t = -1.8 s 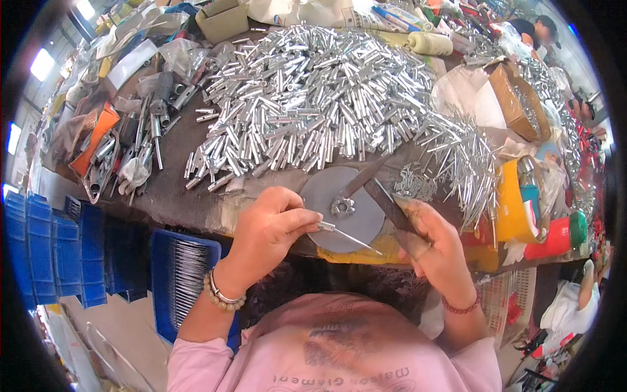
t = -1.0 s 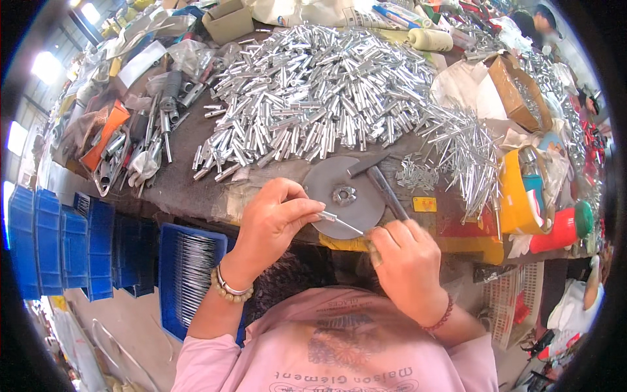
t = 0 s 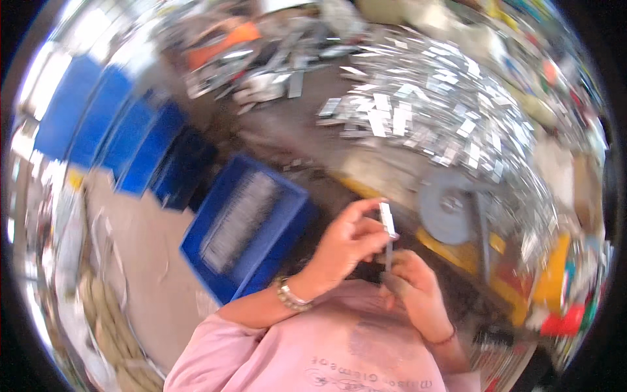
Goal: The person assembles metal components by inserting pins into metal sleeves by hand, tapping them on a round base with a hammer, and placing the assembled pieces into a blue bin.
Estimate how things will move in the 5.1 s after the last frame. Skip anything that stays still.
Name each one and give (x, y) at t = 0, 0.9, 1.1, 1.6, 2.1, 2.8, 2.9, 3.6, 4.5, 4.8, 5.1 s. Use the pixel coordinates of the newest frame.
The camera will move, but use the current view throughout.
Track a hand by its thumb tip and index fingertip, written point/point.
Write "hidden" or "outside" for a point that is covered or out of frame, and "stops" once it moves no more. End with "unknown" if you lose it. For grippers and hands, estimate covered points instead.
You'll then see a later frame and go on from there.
silver metal sleeve: hidden hidden hidden hidden hidden (393, 137) (405, 152) (428, 214) stops
long thin metal pin: hidden hidden hidden hidden hidden hidden (514, 268) (447, 229) (443, 227) (435, 226) (448, 234)
left hand: (387, 237)/(381, 202) (201, 244)/(204, 248) (200, 247)/(203, 249) (238, 166)/(236, 162) (396, 148)/(387, 138) (389, 140)/(393, 121) (407, 151)/(417, 137) (420, 219)/(425, 206) stops
right hand: (383, 278)/(382, 263) (387, 269)/(383, 259) (386, 268)/(381, 260) (384, 278)/(374, 262) (414, 290)/(413, 269) (517, 284)/(520, 273) (514, 278)/(516, 268) (457, 245)/(457, 241) (454, 240)/(452, 235) (458, 241)/(457, 236) (505, 250)/(507, 248)

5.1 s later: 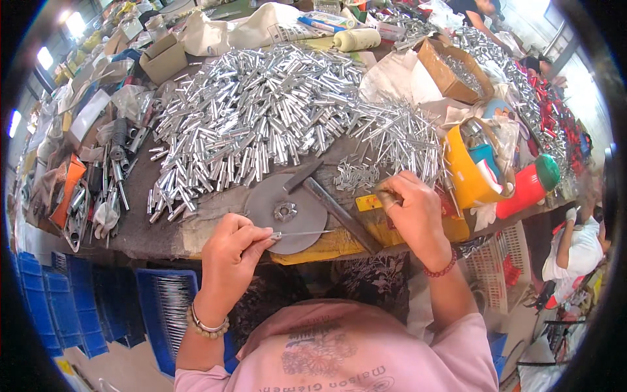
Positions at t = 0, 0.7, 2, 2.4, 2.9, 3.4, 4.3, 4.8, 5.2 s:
small dark hammer: (334, 209) (334, 209) (334, 209) (334, 209) (332, 205) (307, 229) (331, 206) stops
silver metal sleeve: (274, 236) (274, 236) (273, 236) (274, 235) (276, 234) (273, 233) (273, 246) (255, 250) (186, 299)
long thin metal pin: (306, 233) (306, 233) (285, 234) (296, 233) (311, 231) (315, 218) (296, 257) (284, 271) (218, 305)
left hand: (267, 242)/(266, 231) (268, 242)/(265, 232) (273, 238)/(271, 229) (275, 240)/(270, 233) (272, 239)/(269, 229) (273, 240)/(269, 229) (267, 245)/(272, 230) (221, 270)/(208, 246) (190, 377)/(176, 385)
right hand: (385, 193)/(385, 190) (371, 190)/(371, 184) (296, 229)/(293, 220) (292, 238)/(288, 231) (356, 222)/(345, 196) (337, 252)/(311, 231) (321, 269)/(318, 258) (301, 289)/(295, 282) (236, 313)/(232, 310)

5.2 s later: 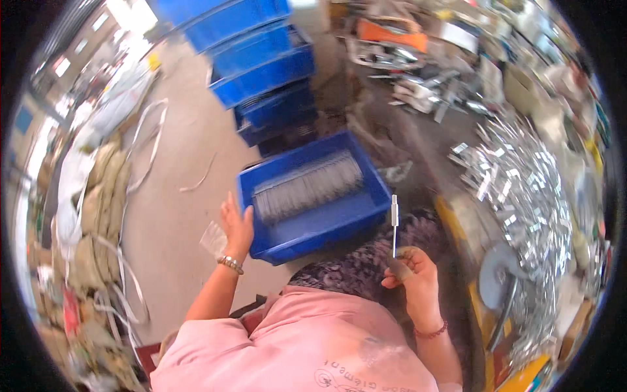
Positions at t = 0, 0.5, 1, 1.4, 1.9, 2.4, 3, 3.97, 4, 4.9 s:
silver metal sleeve: (395, 211) (262, 191) (260, 197) (261, 194) hidden hidden hidden hidden hidden hidden
long thin metal pin: (395, 242) (272, 207) (267, 211) (267, 210) hidden hidden hidden hidden hidden hidden
silver metal sleeve: hidden hidden hidden hidden hidden hidden (480, 258) (477, 273) stops
long thin metal pin: hidden hidden hidden hidden hidden hidden hidden (513, 324) (509, 318) (485, 281)
left hand: (245, 208)/(229, 194) (258, 222)/(250, 219) (260, 224)/(250, 218) (262, 222)/(255, 218) (272, 200)/(264, 177) (470, 189)/(488, 156) (478, 259)/(485, 253) (472, 272)/(480, 266) stops
right hand: (392, 262)/(391, 256) (275, 218)/(279, 218) (269, 216)/(271, 216) (276, 217)/(276, 215) (373, 246)/(367, 240) (446, 323)/(445, 310) (528, 344)/(539, 341) (504, 335)/(511, 327) (505, 331)/(512, 323) (487, 297)/(488, 294)

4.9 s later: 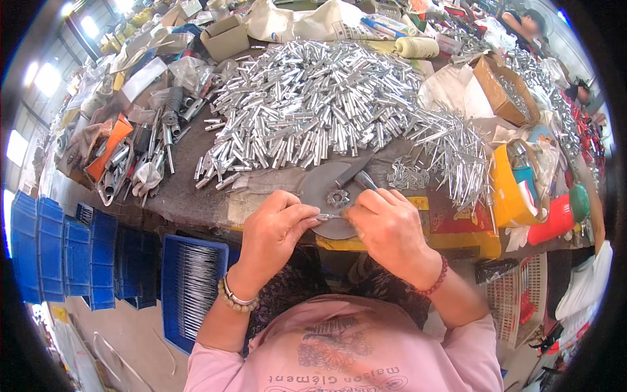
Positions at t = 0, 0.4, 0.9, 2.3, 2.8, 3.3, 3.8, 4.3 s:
small dark hammer: (363, 179) (363, 179) (363, 179) (363, 179) (363, 179) (369, 210) (364, 199) (384, 189)
long thin metal pin: (336, 217) (335, 218) (336, 217) (330, 218) (336, 216) (342, 214) (348, 213) (345, 238)
right hand: (357, 222)/(354, 219) (352, 219)/(353, 217) (362, 213)/(358, 207) (335, 213)/(314, 181) (343, 223)/(320, 197) (388, 233)/(376, 208) (382, 222)/(367, 195) (369, 253)/(371, 246)

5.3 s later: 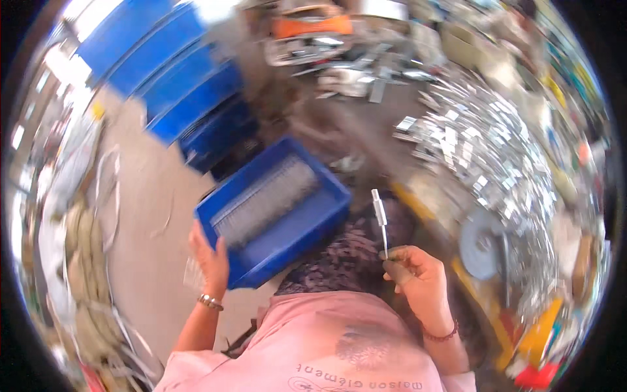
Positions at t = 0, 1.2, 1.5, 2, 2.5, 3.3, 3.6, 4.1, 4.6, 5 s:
silver metal sleeve: (378, 208) (217, 228) hidden hidden hidden hidden hidden hidden hidden hidden
long thin metal pin: (385, 242) (225, 240) hidden hidden hidden hidden hidden hidden hidden hidden
silver metal sleeve: hidden hidden hidden hidden (410, 146) (450, 233) (458, 244) stops
long thin metal pin: hidden hidden hidden hidden hidden (524, 271) (484, 270) (468, 254) stops
left hand: (219, 240)/(196, 223) (229, 261)/(219, 256) (224, 258)/(216, 257) (349, 182)/(355, 166) (406, 152)/(417, 144) (446, 228)/(452, 223) (452, 246)/(457, 239) stops
right hand: (386, 266)/(381, 259) (228, 245)/(230, 246) (250, 233)/(249, 232) (395, 272)/(388, 260) (506, 319)/(515, 308) (522, 287)/(525, 283) (484, 282)/(487, 277) (474, 266)/(474, 263) (476, 264)/(476, 262) (473, 262)/(473, 257)

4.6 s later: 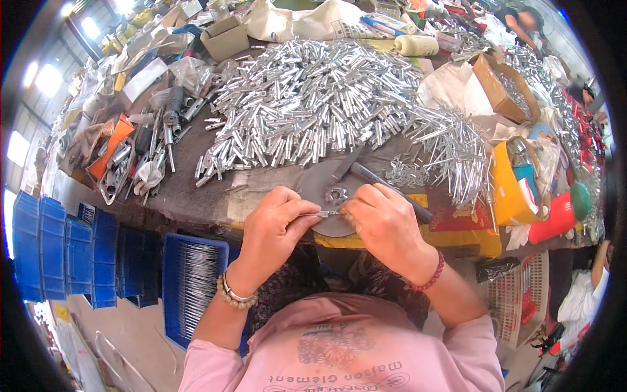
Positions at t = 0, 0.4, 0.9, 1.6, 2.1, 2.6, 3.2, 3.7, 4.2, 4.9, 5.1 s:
small dark hammer: (376, 181) (376, 181) (376, 181) (376, 181) (376, 181) (376, 181) (376, 181) (376, 181) (376, 181) (358, 210) (357, 205)
long thin metal pin: (335, 213) (334, 215) (350, 216) (352, 216) (353, 215) (351, 216) (351, 215) (333, 216) hidden hidden hidden
right hand: (354, 215)/(352, 214) (348, 216)/(344, 213) (405, 181)/(404, 171) (405, 170)/(407, 163) (365, 185)/(362, 183) (413, 172)/(412, 169) (401, 190)/(399, 182) (336, 210)/(338, 205) (336, 219)/(333, 210) (382, 225)/(372, 203) (387, 225)/(372, 207)

